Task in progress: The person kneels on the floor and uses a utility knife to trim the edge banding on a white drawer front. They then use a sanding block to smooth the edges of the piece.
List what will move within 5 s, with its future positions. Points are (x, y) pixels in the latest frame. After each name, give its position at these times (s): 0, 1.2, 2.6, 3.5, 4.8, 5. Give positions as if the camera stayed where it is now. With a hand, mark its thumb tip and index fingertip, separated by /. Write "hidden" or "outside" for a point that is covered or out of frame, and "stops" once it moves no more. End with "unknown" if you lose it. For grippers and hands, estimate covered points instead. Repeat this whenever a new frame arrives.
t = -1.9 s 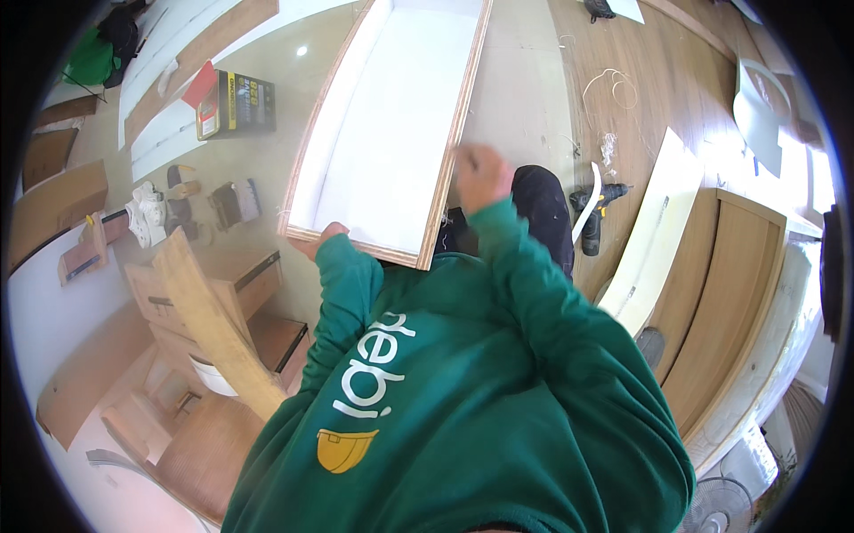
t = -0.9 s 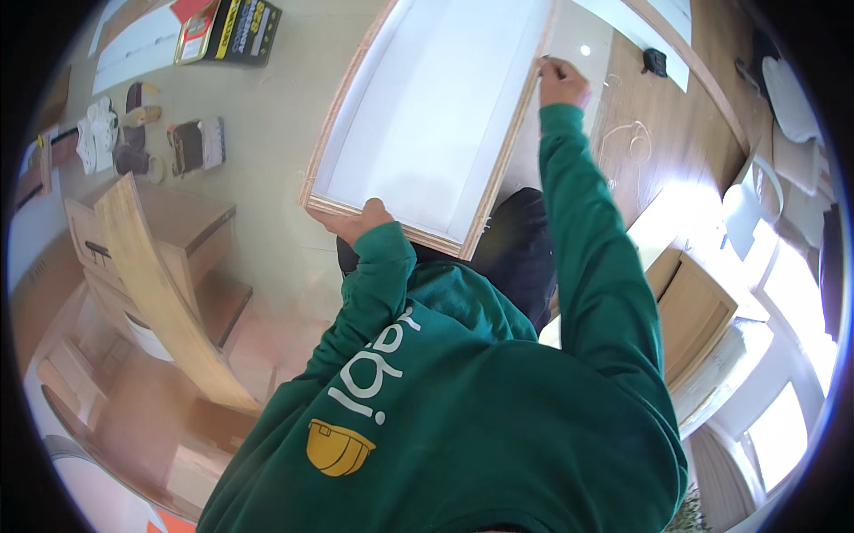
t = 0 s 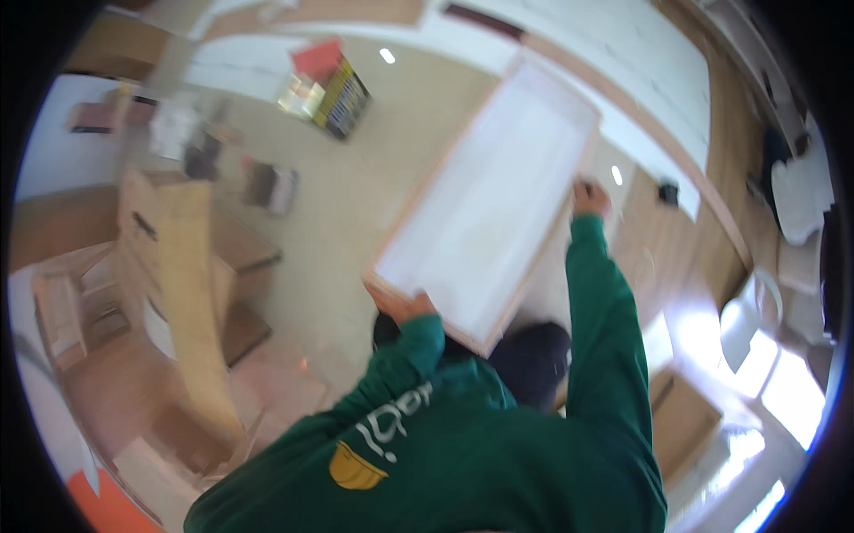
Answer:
white drawer with plywood edges: (483, 200) (475, 214) (466, 250) stops
yellow and black utility knife: (587, 192) (551, 246) (507, 386) (492, 376) (492, 371) (492, 367)
left hand: (415, 293)/(364, 282) (402, 287)/(349, 275) (478, 352)/(482, 321) (482, 357)/(473, 320) stops
right hand: (576, 181)/(580, 182) (545, 238)/(543, 237) (499, 387)/(516, 369) (487, 379)/(499, 364) (488, 374)/(499, 360) (489, 367)/(500, 354)

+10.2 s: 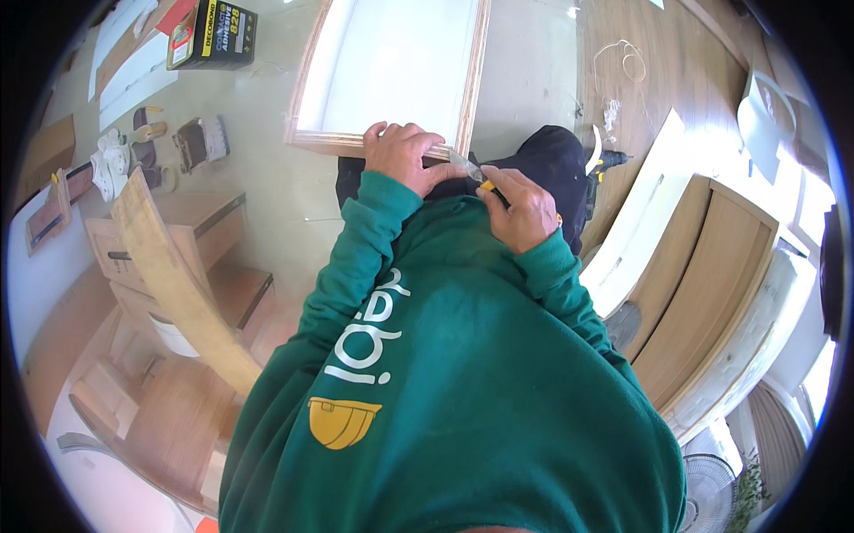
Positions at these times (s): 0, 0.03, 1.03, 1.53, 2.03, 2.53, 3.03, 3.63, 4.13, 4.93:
white drawer with plywood edges: (394, 67) (394, 66) (398, 60) (394, 58) (393, 59) (395, 62) (391, 60) (395, 57) (396, 55) (397, 49)
yellow and black utility knife: (488, 185) (490, 187) (487, 174) (485, 164) (486, 156) (490, 114) (485, 119) (497, 87) (496, 92) (499, 36)
right hand: (485, 191)/(489, 170) (486, 194)/(489, 173) (481, 176)/(485, 153) (481, 172)/(485, 152) (484, 163)/(487, 142) (489, 120)/(493, 105) (487, 123)/(490, 105) (493, 93)/(497, 77) (494, 97)/(499, 82) (493, 42)/(499, 31)

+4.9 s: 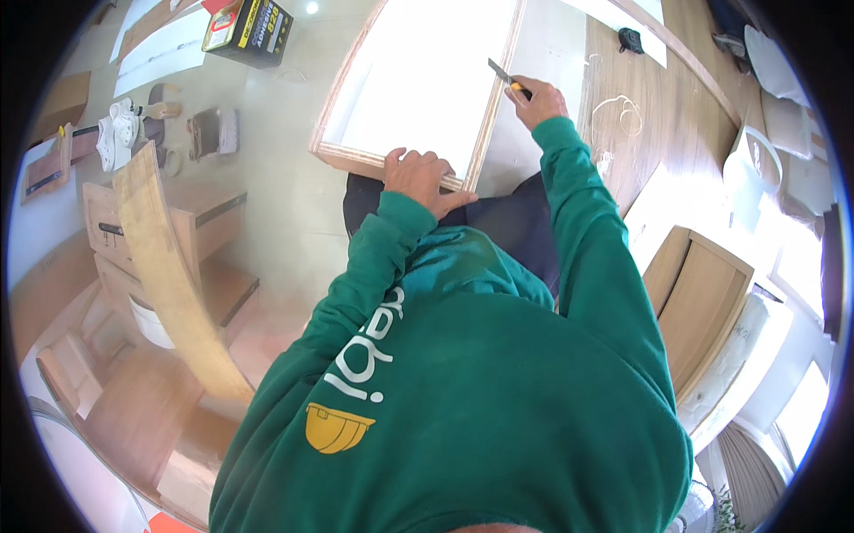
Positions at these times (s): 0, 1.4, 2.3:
white drawer with plywood edges: (424, 84) (432, 60) (471, 72)
yellow and black utility knife: (516, 87) (545, 98) (586, 142)
left hand: (471, 198)/(445, 175) (496, 147)/(465, 92) (441, 110)/(440, 87)
right hand: (508, 90)/(514, 80) (533, 80)/(531, 98) (462, 115)/(463, 113)

